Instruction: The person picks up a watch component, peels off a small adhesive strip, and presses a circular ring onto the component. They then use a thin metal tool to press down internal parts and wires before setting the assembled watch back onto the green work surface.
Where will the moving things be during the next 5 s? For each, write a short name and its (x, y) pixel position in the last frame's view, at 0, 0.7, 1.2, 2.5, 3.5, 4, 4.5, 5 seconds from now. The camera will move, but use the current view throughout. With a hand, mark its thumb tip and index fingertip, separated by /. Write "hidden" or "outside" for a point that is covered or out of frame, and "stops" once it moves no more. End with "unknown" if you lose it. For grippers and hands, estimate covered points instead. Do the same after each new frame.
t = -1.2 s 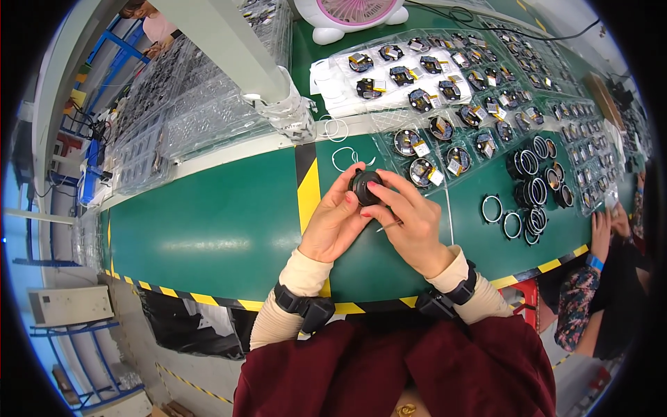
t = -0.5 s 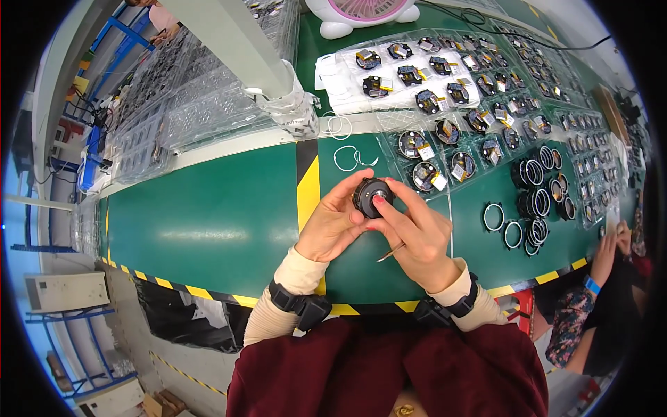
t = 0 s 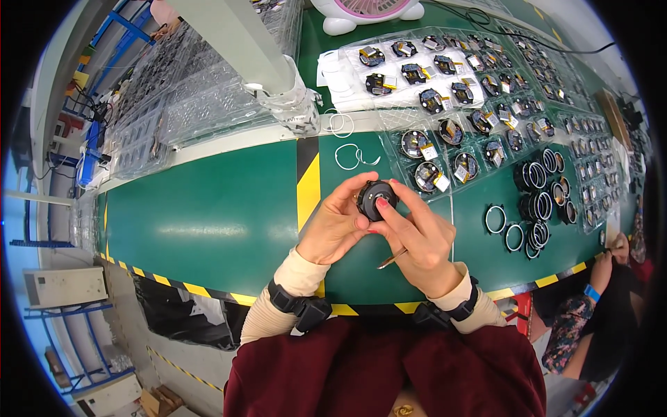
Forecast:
round black watch assembly: (376, 200) (377, 203) (376, 211) (375, 202) (369, 196) (372, 200) (391, 219) (365, 206)
thin metal tweezers: (394, 259) (391, 269) (389, 277) (417, 200) (416, 195) (417, 199) (420, 200) hidden
left hand: (365, 221)/(373, 173) (361, 227)/(373, 177) (358, 232)/(375, 179) (381, 213)/(377, 197) (367, 202)/(368, 181) (370, 210)/(371, 188) (379, 213)/(388, 197) (358, 202)/(355, 178)
right hand: (376, 224)/(386, 201) (374, 229)/(383, 209) (376, 236)/(386, 219) (386, 207)/(382, 191) (387, 205)/(382, 191) (386, 206)/(381, 192) (389, 205)/(382, 188) (377, 214)/(377, 192)

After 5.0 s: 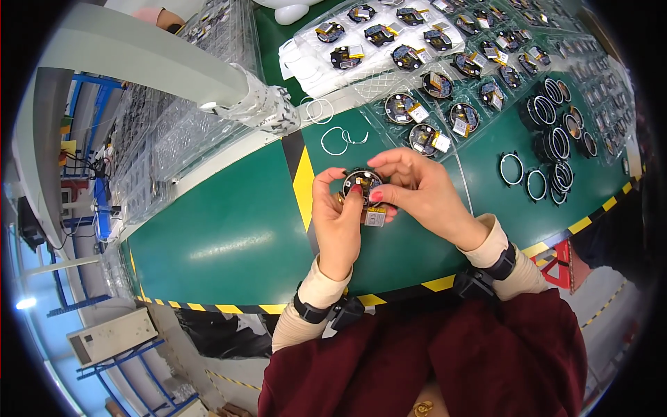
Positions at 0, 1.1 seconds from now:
round black watch assembly: (363, 190) (334, 59)
left hand: (354, 188)/(346, 163) (333, 64)/(327, 50)
right hand: (377, 195)/(371, 172) (419, 202)/(427, 196)

